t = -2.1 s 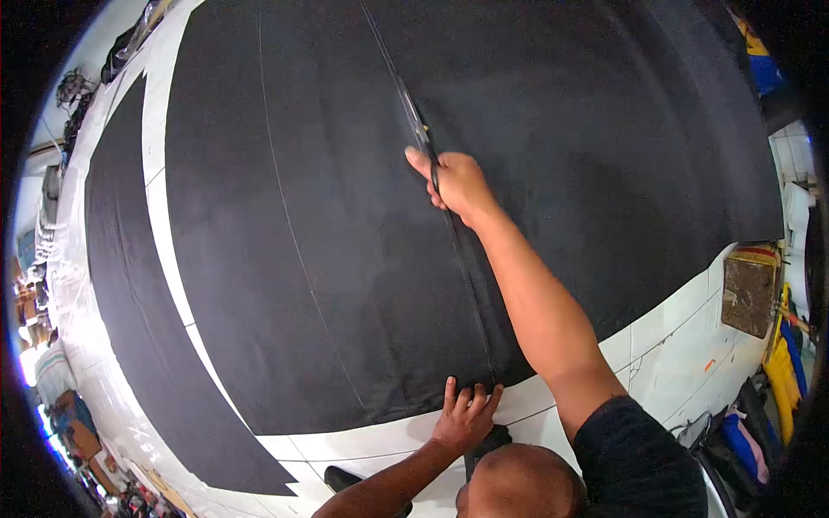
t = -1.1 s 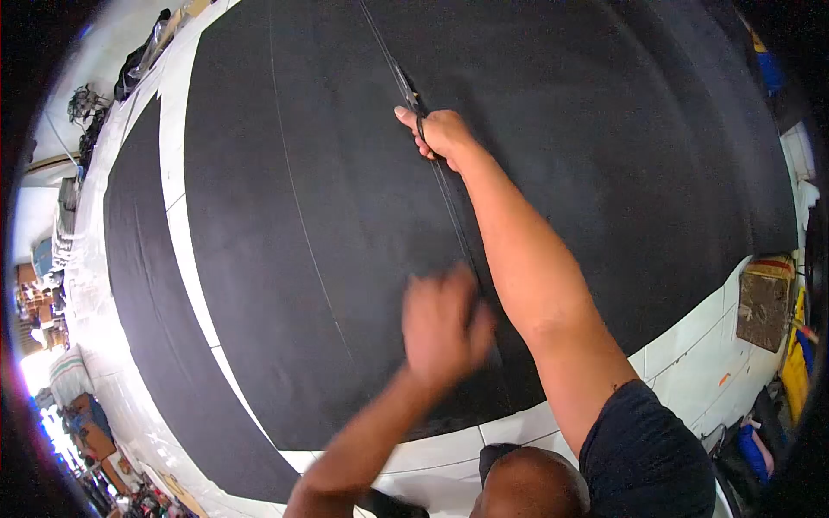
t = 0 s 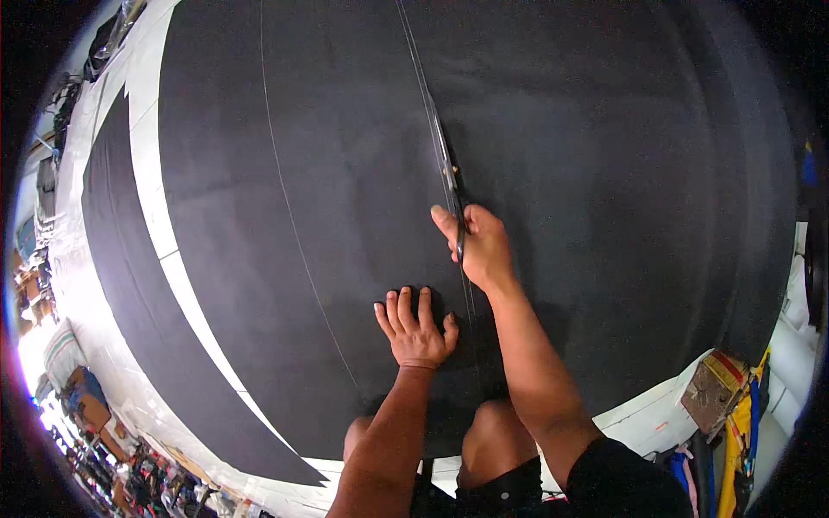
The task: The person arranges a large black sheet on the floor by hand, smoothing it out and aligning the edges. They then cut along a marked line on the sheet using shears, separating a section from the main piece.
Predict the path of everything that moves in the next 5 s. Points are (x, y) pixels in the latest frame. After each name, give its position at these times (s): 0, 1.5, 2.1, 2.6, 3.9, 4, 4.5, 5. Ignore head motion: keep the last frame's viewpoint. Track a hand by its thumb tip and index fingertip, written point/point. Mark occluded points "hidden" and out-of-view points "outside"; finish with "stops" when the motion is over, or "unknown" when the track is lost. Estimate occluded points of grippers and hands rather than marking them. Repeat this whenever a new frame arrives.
black-handled shears: (451, 176) (422, 55) outside outside outside outside outside (571, 139)
left hand: (447, 315)/(422, 290) (369, 43)/(344, 22) (372, 41)/(343, 22) (371, 42)/(343, 22) (375, 50)/(346, 30) unknown
right hand: (435, 212)/(454, 237) (409, 97)/(431, 123) (392, 37)/(421, 69) outside/(403, 22) outside outside outside (541, 200)/(582, 195)

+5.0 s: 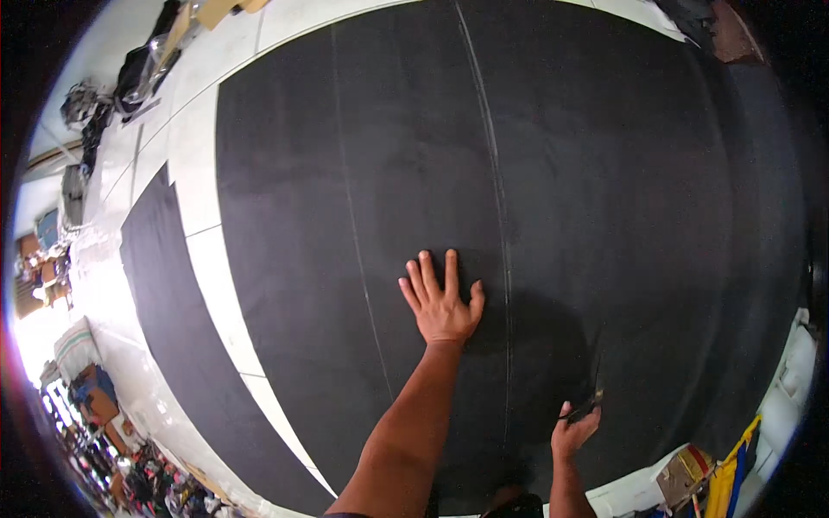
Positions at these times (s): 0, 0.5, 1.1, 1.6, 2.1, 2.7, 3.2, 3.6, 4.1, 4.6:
black-handled shears: (595, 392) (584, 384) (584, 483) (569, 497) (562, 509) stops
black sheet panel with chalk line: (358, 240) (358, 240) (358, 240) (358, 240) (397, 503) (366, 514) outside outside outside (283, 517)
left hand: (475, 284)/(447, 252) (469, 302)/(446, 271) outside (354, 517)/(344, 509) (352, 500)/(329, 496) outside/(309, 515) (296, 511)/(288, 509) outside outside outside/(325, 515)
right hand: (565, 405)/(593, 398) (559, 409)/(589, 405) (565, 501)/(576, 493) (548, 503)/(552, 503) (552, 510)/(561, 508) (452, 505)/(479, 500) (396, 515)/(408, 506) (373, 509)/(380, 498) (369, 512)/(371, 502) (329, 496)/(328, 485)

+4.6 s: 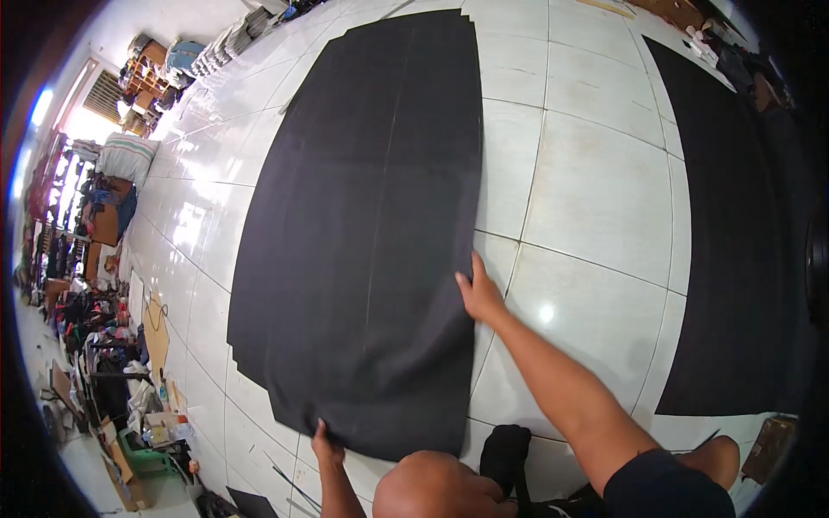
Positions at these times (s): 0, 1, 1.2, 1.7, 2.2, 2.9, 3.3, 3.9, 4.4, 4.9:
black sheet panel with chalk line: (380, 227) (376, 173) stops
large black sheet: (749, 246) (749, 246) (749, 246) (779, 318) (781, 318) (775, 264) (737, 256) (718, 262) (712, 268) (706, 287)
left hand: (321, 420)/(325, 412) (408, 343)/(391, 327) (517, 327)/(511, 304) (687, 345)/(682, 326) (712, 302)/(708, 285) (592, 188)/(587, 176) (435, 279)/(437, 271) (473, 294)/(463, 263) (480, 239)/(471, 230) (467, 275)/(459, 263)
right hand: (459, 276)/(476, 250) (674, 391)/(689, 359) (669, 418)/(684, 373) (676, 411)/(684, 387) (715, 350)/(721, 337) (765, 353)/(768, 342) (685, 375)/(686, 363) (727, 400)/(730, 385) (735, 386)/(739, 370) (718, 414)/(724, 395)

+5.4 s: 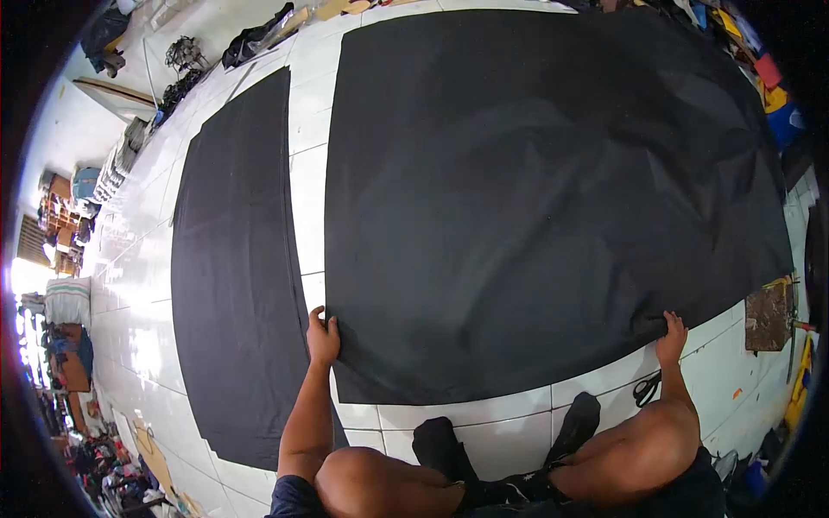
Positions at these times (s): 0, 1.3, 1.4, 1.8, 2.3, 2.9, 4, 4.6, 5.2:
black sheet panel with chalk line: (231, 265) (231, 265) (231, 265) (231, 265) (235, 305) (232, 308) (351, 269) (441, 256) (453, 230)
large black sheet: (544, 194) (546, 212) (551, 209) (543, 200) (644, 178) stops
left hand: (332, 319)/(322, 309) (346, 331)/(331, 309) (348, 332)/(332, 310) (348, 333)/(331, 313) (325, 348)/(312, 342) (299, 361)/(283, 351) (313, 327)/(307, 323) (337, 359)/(308, 351) (329, 272)/(315, 266)
right hand: (666, 334)/(667, 312) (664, 346)/(669, 320) (664, 344)/(669, 317) (671, 350)/(669, 331) (641, 329)/(651, 315) (642, 326)/(653, 314) (474, 308)/(495, 289) (559, 337)/(567, 339) (544, 231)/(564, 222)

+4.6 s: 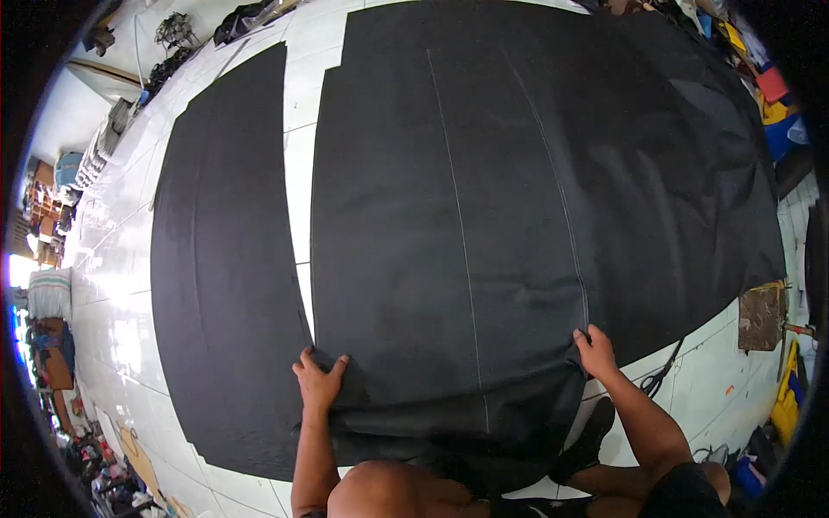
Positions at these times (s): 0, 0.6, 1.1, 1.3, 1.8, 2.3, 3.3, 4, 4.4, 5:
black sheet panel with chalk line: (464, 246) (471, 216) (482, 196) (483, 182) (477, 185) (464, 184) (482, 263) (489, 268) (495, 260) (490, 252)
left hand: (340, 360)/(306, 351) (330, 262)/(312, 254) (343, 249)/(340, 246) (353, 283)/(349, 289) (369, 329)/(332, 319) (368, 332)/(362, 334) (363, 415)/(350, 400) (360, 414)/(350, 404) stops
right hand: (577, 333)/(583, 335) (566, 224)/(583, 216) (589, 197)/(596, 202) (582, 200)/(595, 184) (458, 172)/(475, 144) (457, 209)/(476, 175) unknown

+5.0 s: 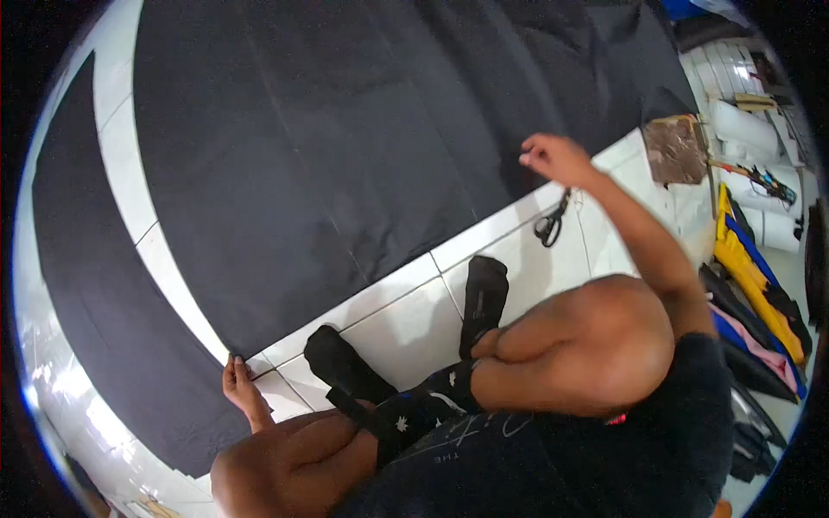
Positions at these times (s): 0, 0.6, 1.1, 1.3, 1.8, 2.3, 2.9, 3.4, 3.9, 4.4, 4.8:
black sheet panel with chalk line: (291, 136) (253, 81) (250, 83) (249, 85) (253, 85) (251, 87) (292, 124) (291, 128) (267, 75) stops
left hand: (238, 359)/(235, 353) (233, 353)/(230, 353) (233, 347)/(225, 341) (232, 348)/(224, 344) (231, 349)/(224, 343) (240, 359)/(231, 350) (250, 363)/(230, 350) (247, 362)/(229, 350) (236, 355)/(230, 350) (209, 348)/(200, 342) (354, 240)/(349, 212)
right hand: (525, 161)/(529, 148) (457, 201)/(470, 174) (450, 172)/(460, 170) (454, 172)/(462, 172) (454, 171)/(463, 169) (459, 193)/(471, 179) (475, 210)/(488, 204) (476, 204)/(487, 202) (448, 190)/(444, 159) (446, 188)/(445, 156) (497, 167)/(505, 157)

